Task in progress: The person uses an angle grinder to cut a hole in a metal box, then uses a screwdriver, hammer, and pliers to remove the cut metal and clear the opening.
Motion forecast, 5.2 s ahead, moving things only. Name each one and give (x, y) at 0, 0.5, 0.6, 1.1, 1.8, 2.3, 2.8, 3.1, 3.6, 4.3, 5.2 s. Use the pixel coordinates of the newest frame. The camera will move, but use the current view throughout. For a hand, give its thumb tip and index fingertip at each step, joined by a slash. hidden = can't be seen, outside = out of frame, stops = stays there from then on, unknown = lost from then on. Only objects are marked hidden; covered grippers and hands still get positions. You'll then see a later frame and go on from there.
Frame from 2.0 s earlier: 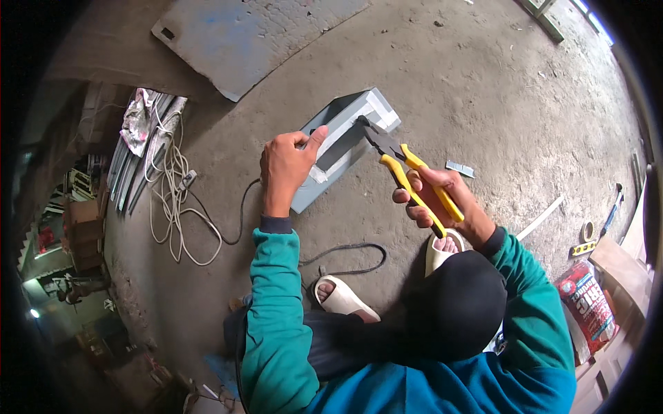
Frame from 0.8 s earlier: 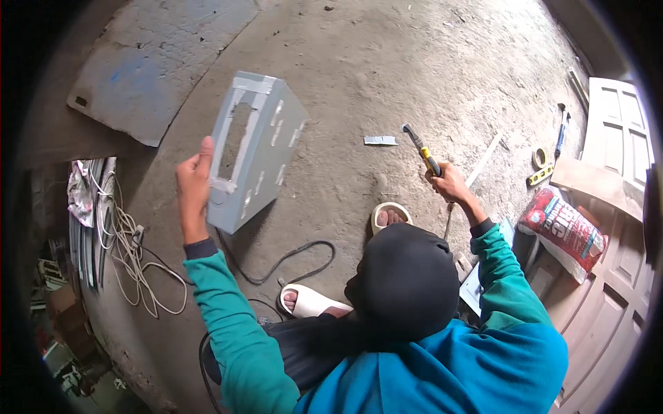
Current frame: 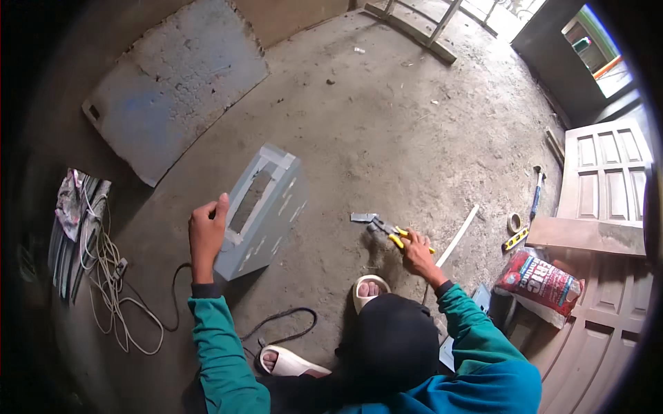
gray metal box with cut slot: (261, 212) (264, 213) (264, 212) (262, 213) (264, 213) (262, 213) (259, 214) (258, 216) (252, 215) (243, 210) (242, 210)
yellow-handled pliers: (396, 235) (400, 236) (398, 234) (381, 253) stops
rectangular gray metal strip: (364, 217) (364, 217) (364, 217) (364, 217) (364, 217) (363, 217) (364, 217) (362, 220) (393, 217) (502, 316) (499, 319)
left hand: (226, 194)/(218, 216) (224, 193)/(216, 210) (224, 192)/(218, 207) (223, 193)/(218, 204) (224, 193)/(217, 204) (221, 194)/(214, 204) (218, 192)/(214, 202) (218, 193)/(212, 202) (213, 194)/(210, 202) (199, 189)/(205, 198) (197, 189)/(204, 199)
right hand: (405, 253)/(398, 238) (400, 250)/(412, 254) (400, 251)/(410, 254) (384, 269)/(391, 267) (379, 225)/(371, 219) (376, 218)/(376, 211) (376, 214)/(375, 213) (377, 218)/(373, 210) (400, 219)/(404, 207) (502, 323)/(503, 322) (500, 325)/(499, 325)

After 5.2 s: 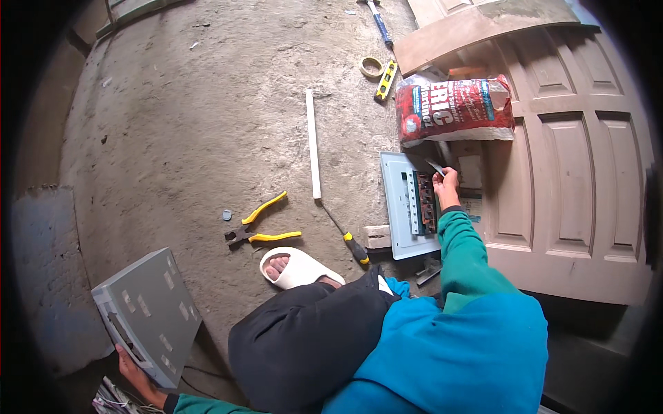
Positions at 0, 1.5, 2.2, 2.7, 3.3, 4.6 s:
gray metal box with cut slot: (148, 315) (148, 315) (155, 312) (150, 319) (148, 319) (138, 345)
left hand: (117, 345)/(128, 338) (118, 342)/(123, 336) (129, 344)/(138, 344) (131, 340)/(149, 346) (128, 344)/(134, 342) (164, 318)/(169, 327)
right hand: (443, 168)/(443, 169) (239, 211)/(241, 204) (412, 144)/(413, 144) (275, 203)/(270, 197) (204, 265)/(193, 249) (211, 263)/(196, 241)

